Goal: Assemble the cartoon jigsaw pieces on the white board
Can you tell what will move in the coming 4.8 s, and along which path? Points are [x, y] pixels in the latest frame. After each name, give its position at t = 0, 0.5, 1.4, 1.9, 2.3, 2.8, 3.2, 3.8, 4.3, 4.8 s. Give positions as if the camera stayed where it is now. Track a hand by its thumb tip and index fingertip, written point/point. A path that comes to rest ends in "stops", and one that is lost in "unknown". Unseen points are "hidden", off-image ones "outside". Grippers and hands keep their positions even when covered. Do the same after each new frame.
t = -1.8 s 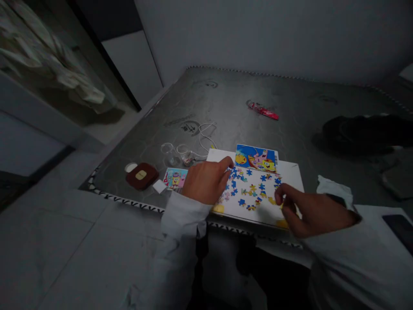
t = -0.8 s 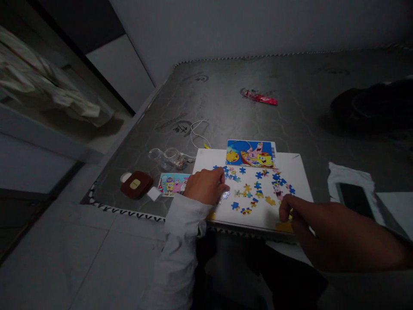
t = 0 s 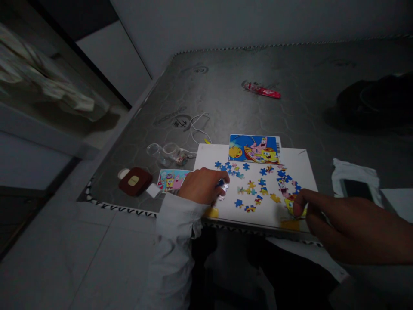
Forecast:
left hand: [221, 193]/[225, 182] [221, 190]/[228, 182] [223, 189]/[229, 183] [225, 190]/[227, 179] [225, 190]/[224, 182] [225, 192]/[226, 183] [223, 190]/[227, 185] [222, 191]/[225, 185] [224, 190]/[226, 183] [225, 183]/[224, 182]
right hand: [307, 216]/[294, 211] [299, 214]/[287, 211] [305, 212]/[292, 211] [309, 212]/[295, 212] [306, 211]/[295, 212] [308, 216]/[293, 212] [309, 214]/[294, 211] [309, 214]/[296, 212] [307, 214]/[300, 216] [311, 212]/[301, 214]

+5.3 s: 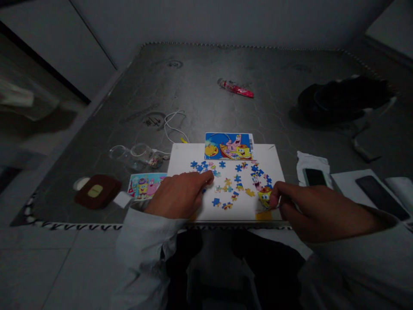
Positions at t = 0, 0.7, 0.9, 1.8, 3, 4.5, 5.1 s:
left hand: [199, 188]/[206, 185] [207, 187]/[209, 184] [212, 193]/[212, 187] [214, 194]/[214, 189] [214, 196]/[212, 195] [213, 210]/[218, 201] [213, 209]/[214, 199]

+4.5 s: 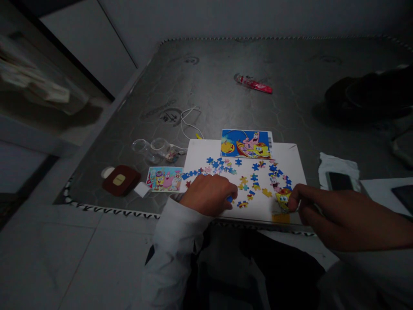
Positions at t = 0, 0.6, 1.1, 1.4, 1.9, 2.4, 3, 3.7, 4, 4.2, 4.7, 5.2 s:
blue, yellow and red jigsaw piece: [250, 195] [250, 195] [250, 195] [250, 195] [250, 195] [246, 197] [242, 200] [243, 202] stops
left hand: [228, 207]/[233, 198] [228, 206]/[229, 196] [229, 206]/[229, 197] [228, 205]/[229, 199] [236, 208]/[227, 196] [228, 205]/[229, 196] [232, 206]/[231, 196] [237, 207]/[234, 196] [235, 205]/[233, 197] [229, 202]/[231, 197] stops
right hand: [300, 207]/[290, 208] [299, 206]/[288, 209] [303, 209]/[289, 209] [303, 210]/[290, 208] [280, 210]/[274, 211] [252, 207]/[252, 199] [243, 202]/[249, 202] [247, 201]/[249, 202] unknown

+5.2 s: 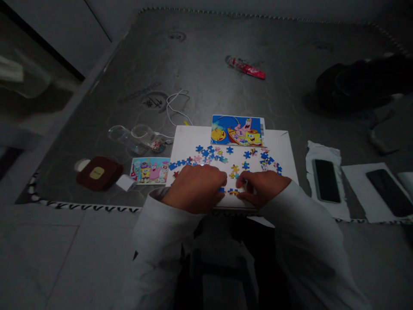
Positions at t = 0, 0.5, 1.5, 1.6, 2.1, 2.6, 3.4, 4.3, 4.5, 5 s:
blue, yellow and red jigsaw piece: [236, 191] [243, 181] [241, 189] [240, 189] [241, 190] [245, 189] stops
left hand: [221, 193]/[222, 184] [229, 193]/[226, 186] [230, 187]/[226, 185] [230, 188]/[226, 184] [231, 191]/[226, 186] [233, 191]/[226, 188] [229, 191]/[225, 187] [229, 190]/[224, 187] [229, 190]/[223, 187] [206, 173]/[199, 175]
right hand: [243, 195]/[240, 187] [244, 186]/[247, 179] [248, 192]/[242, 184] [248, 192]/[241, 184] [248, 192]/[242, 185] [256, 185]/[254, 176] [253, 180]/[249, 173] [260, 183]/[258, 179] [261, 183]/[259, 180] [261, 185]/[260, 184]

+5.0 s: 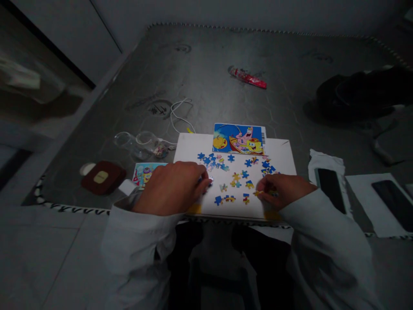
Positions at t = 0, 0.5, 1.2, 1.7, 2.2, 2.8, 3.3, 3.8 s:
yellow jigsaw piece: [257, 192] [259, 185] [260, 180] [262, 180] [251, 176] [249, 179] stops
left hand: [207, 181]/[201, 182] [190, 176]/[188, 177] [175, 173]/[173, 174] [165, 171]/[163, 172] [165, 172]/[164, 171] [164, 176]/[166, 169] [167, 175]/[169, 169] [172, 177]/[173, 172]
right hand: [262, 194]/[261, 193] [264, 185]/[261, 184] [264, 178]/[264, 177] [264, 179]/[265, 178] [254, 175]/[259, 175] stops

